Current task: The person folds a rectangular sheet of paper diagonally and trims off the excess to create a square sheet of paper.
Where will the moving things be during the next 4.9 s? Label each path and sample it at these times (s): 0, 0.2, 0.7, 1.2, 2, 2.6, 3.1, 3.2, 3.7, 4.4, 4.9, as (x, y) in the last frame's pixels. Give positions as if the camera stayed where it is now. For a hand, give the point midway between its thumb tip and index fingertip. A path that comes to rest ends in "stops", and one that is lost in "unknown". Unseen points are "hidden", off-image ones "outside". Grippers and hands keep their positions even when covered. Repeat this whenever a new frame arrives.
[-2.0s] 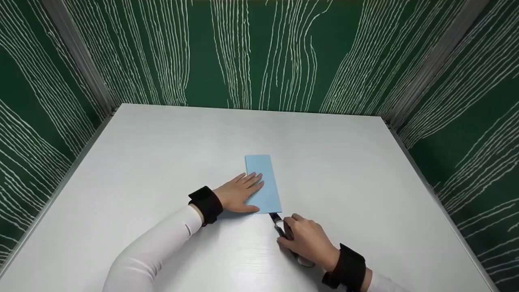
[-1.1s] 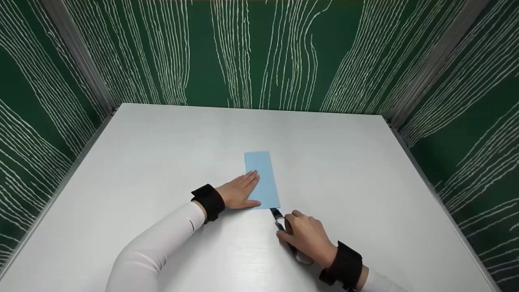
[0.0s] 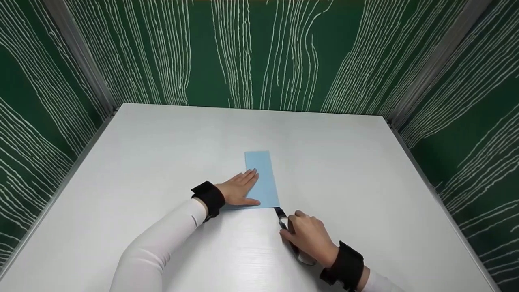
silver and black utility knife: (292, 235) (294, 235) (296, 231) (298, 222) (295, 207) (291, 196) (291, 191) (291, 191) (291, 192) stops
right hand: (298, 231) (300, 230) (303, 225) (304, 216) (300, 201) (298, 193) (298, 189) (298, 189) (298, 188) (298, 189) (299, 195)

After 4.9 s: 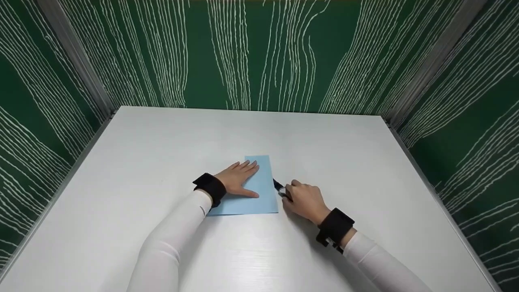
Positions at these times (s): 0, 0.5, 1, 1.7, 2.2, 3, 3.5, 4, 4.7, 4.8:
silver and black utility knife: (291, 197) (292, 203) (290, 199) (288, 187) (287, 180) (286, 175) (310, 181) (340, 188) (352, 190) (351, 190)
right hand: (298, 196) (299, 202) (298, 198) (296, 185) (295, 177) (296, 174) (317, 179) (346, 185) (359, 186) (359, 186)

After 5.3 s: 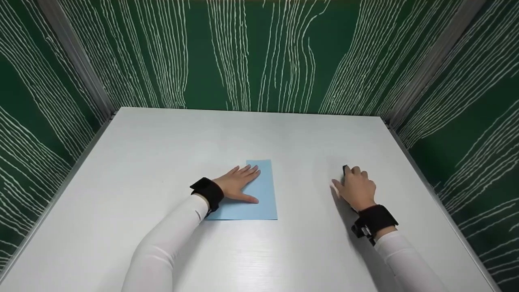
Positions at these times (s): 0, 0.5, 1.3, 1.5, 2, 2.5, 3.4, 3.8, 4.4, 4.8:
narrow light blue paper strip: (261, 188) (261, 188) (261, 188) (261, 188) (261, 188) (261, 188) (270, 189) (274, 189) (300, 190) (308, 190)
right hand: (350, 174) (295, 185) (270, 197) (270, 197) unknown

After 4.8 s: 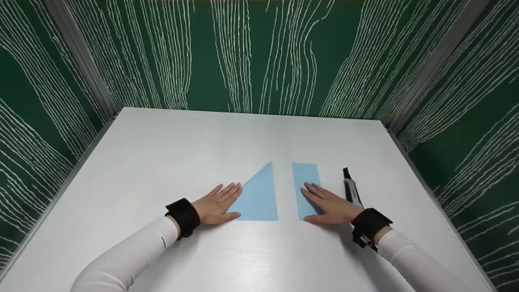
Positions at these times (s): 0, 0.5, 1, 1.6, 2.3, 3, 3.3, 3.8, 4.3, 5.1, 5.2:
left hand: (250, 200) (251, 200) (251, 200) (251, 197) (252, 189) (244, 199) (243, 200) (243, 202) (244, 202) (248, 201) (248, 199)

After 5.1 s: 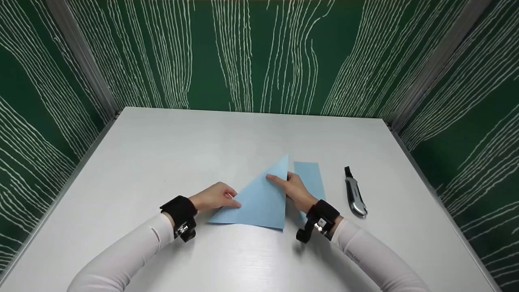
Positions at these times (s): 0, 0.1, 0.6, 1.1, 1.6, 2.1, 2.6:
light blue paper sheet: (259, 202) (259, 201) (257, 189) (253, 196) (251, 195) (250, 192) (250, 190)
left hand: (249, 200) (249, 198) (252, 183) (252, 190) (250, 194) (253, 192) (253, 189)
right hand: (280, 175) (278, 174) (279, 170) (280, 174) (292, 172) (278, 177) (277, 177)

